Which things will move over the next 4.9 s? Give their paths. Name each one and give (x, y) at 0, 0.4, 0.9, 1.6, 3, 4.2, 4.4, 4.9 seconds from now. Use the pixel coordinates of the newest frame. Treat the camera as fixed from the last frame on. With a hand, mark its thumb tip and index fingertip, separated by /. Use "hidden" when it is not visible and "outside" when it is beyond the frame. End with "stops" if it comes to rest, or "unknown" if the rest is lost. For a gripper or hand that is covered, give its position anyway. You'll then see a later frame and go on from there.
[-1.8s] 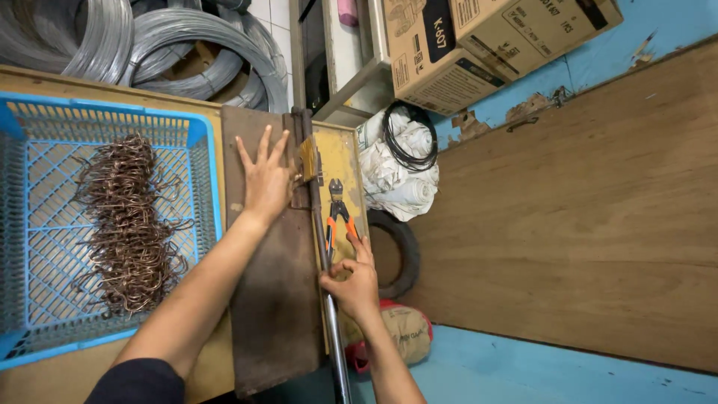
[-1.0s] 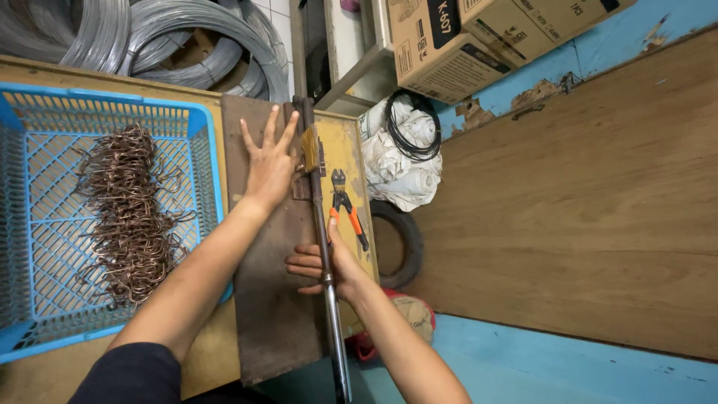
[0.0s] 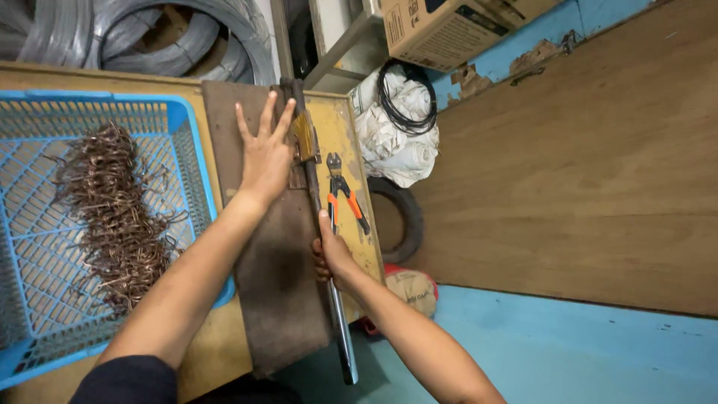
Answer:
long metal press lever: (323, 236) (322, 233) (320, 226) (322, 231) (349, 235) (317, 233) stops
small copper wire piece: (300, 156) (297, 156) (295, 155) (295, 158) (298, 177) (154, 234) (115, 218) (101, 200)
left hand: (294, 150)/(294, 150) (285, 148)/(292, 149) (294, 158)/(294, 150) (291, 156)/(293, 149) (295, 180)/(294, 175) (139, 231)/(139, 228) (100, 224)/(98, 217) (90, 208)/(92, 201)
right hand: (320, 210)/(318, 254) (316, 214)/(307, 249) (317, 210)/(310, 257) (316, 215)/(307, 247) (339, 231)/(351, 233) (168, 237)/(159, 215) (132, 225)/(118, 210) (130, 208)/(109, 200)

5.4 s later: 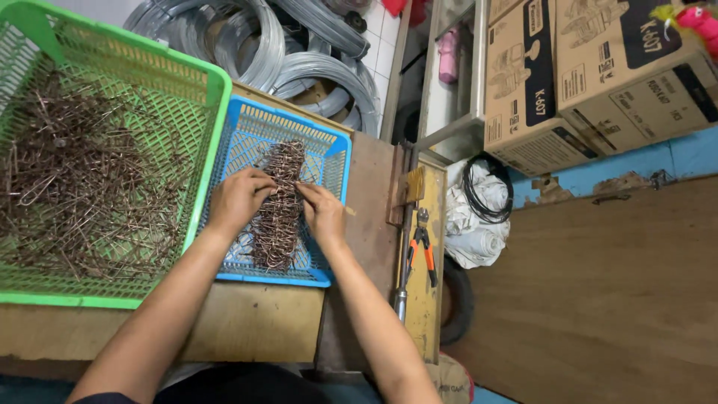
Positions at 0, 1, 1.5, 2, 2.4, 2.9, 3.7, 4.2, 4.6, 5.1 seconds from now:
long metal press lever: (403, 264) (403, 264) (403, 264) (403, 264) (403, 264) (404, 267) (417, 275) (418, 273) (413, 275) (409, 279)
small copper wire piece: hidden hidden (81, 182) (201, 192) (301, 212) (363, 203) (389, 197) (399, 199) (402, 200) (407, 201)
left hand: (272, 191)/(275, 189) (107, 209)/(101, 186) (79, 188)/(75, 176) (169, 206)/(165, 193) (284, 213)/(289, 210) (365, 202)/(363, 201) (385, 191)/(382, 191) (394, 193)/(390, 195) (398, 200)/(394, 196) (407, 195)/(405, 197)
right hand: (303, 199)/(294, 186) (112, 191)/(104, 186) (86, 187)/(74, 182) (219, 182)/(222, 175) (318, 208)/(319, 204) (403, 254)/(413, 253) (413, 279)/(422, 282) (414, 281)/(422, 282) (410, 280)/(417, 284) (403, 282)/(413, 287)

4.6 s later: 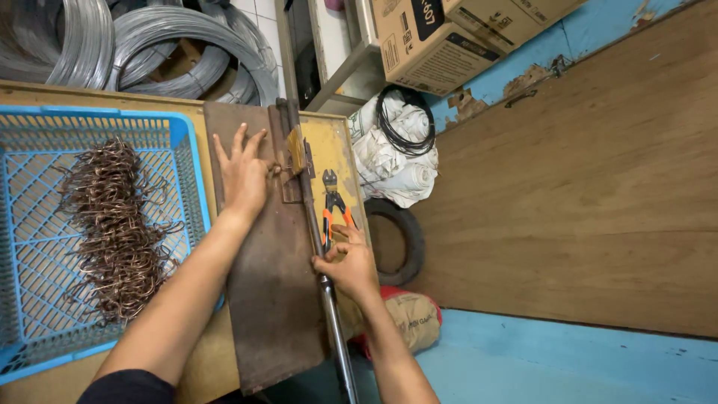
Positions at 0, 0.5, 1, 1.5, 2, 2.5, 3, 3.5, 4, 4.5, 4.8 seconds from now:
long metal press lever: (320, 254) (319, 257) (320, 253) (320, 251) (317, 249) (315, 245) (315, 244) (314, 243) (313, 247) (320, 246) (332, 237)
left hand: (283, 170)/(277, 167) (286, 163)/(286, 166) (287, 162)/(289, 165) (292, 158)/(287, 166) (292, 162)/(288, 162) (285, 159)/(287, 164) (287, 169)/(284, 161) (292, 163)/(280, 152) (294, 164)/(283, 157) (286, 172)/(285, 166) (287, 174)/(286, 170)
right hand: (316, 260)/(326, 261) (311, 264)/(325, 265) (328, 220)/(290, 251) (318, 220)/(313, 265) (306, 227)/(302, 268) (308, 225)/(300, 265) (308, 223)/(300, 264) (306, 225)/(298, 263) (306, 249)/(316, 255) (317, 260)/(332, 263) (328, 245)/(341, 245)

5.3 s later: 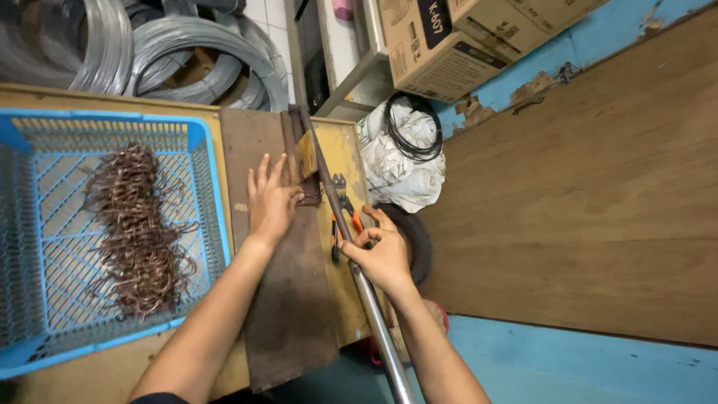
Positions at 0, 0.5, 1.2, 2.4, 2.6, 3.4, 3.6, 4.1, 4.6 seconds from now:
long metal press lever: (346, 238) (326, 252) (316, 250) (316, 250) (316, 250) (316, 250) (316, 250) (316, 250) (326, 250)
small copper wire piece: (306, 196) (278, 226) (151, 276) hidden hidden hidden hidden hidden hidden
small copper wire piece: hidden hidden hidden hidden hidden outside (51, 234) (227, 221) (285, 174)
left hand: (304, 197)/(302, 195) (270, 227)/(269, 223) (140, 282)/(141, 275) outside outside outside outside (204, 233)/(209, 228) (270, 180)/(271, 177)
right hand: (342, 246)/(353, 248) (322, 265)/(336, 268) (171, 286)/(161, 277) (10, 292)/outside outside outside (67, 214)/(81, 203) (274, 219)/(280, 209) (324, 271)/(333, 272)

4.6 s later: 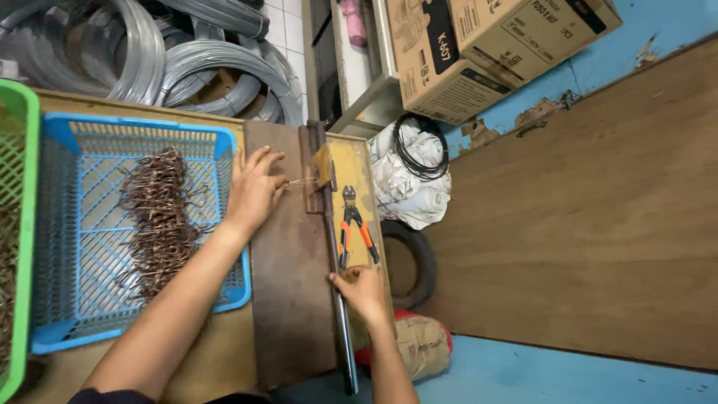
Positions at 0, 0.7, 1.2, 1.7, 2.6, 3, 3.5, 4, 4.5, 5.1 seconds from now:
long metal press lever: (334, 256) (350, 252) (348, 252) (347, 252) (347, 255) (343, 257) (337, 259) (342, 263) (341, 255) (337, 253)
small copper wire piece: (300, 182) (299, 185) (302, 183) (299, 186) (309, 187) (317, 181) stops
left hand: (285, 187)/(287, 184) (287, 183)/(284, 179) (288, 174)/(285, 171) (291, 188)/(288, 179) (295, 187)/(298, 190) (312, 183)/(312, 184) (307, 172)/(306, 147) (313, 183)/(311, 176) (314, 175)/(311, 161) (319, 175)/(316, 176)
right hand: (331, 276)/(340, 278) (352, 271)/(360, 271) (348, 270)/(356, 270) (348, 272)/(356, 274) (347, 274)/(354, 274) (343, 275)/(351, 275) (334, 275)/(343, 276) (348, 231)/(313, 259) (342, 228)/(335, 271) (333, 236)/(321, 273)

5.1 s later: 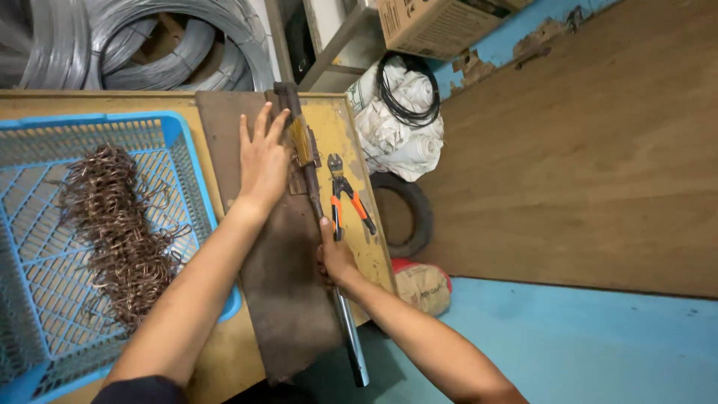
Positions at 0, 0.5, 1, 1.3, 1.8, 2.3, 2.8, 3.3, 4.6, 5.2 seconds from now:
long metal press lever: (326, 239) (326, 233) (325, 234) (326, 236) (326, 239) (332, 249) (349, 237) (326, 244) (313, 252) (313, 252)
small copper wire piece: (295, 158) (294, 158) (292, 156) (293, 158) (293, 160) (292, 163) (303, 202) (247, 229) (139, 304) hidden
left hand: (294, 152)/(291, 154) (293, 149)/(288, 141) (294, 150)/(278, 130) (283, 153)/(277, 125) (287, 154)/(279, 141) (288, 163)/(288, 157) (294, 204)/(293, 198) (235, 234)/(236, 226) (124, 304)/(118, 295) outside
right hand: (320, 222)/(312, 261) (319, 218)/(311, 261) (320, 218)/(311, 261) (318, 219)/(312, 262) (322, 236)/(329, 248) (331, 264)/(343, 263) (346, 251)/(358, 248) (323, 259)/(337, 261) (158, 304)/(153, 303) outside

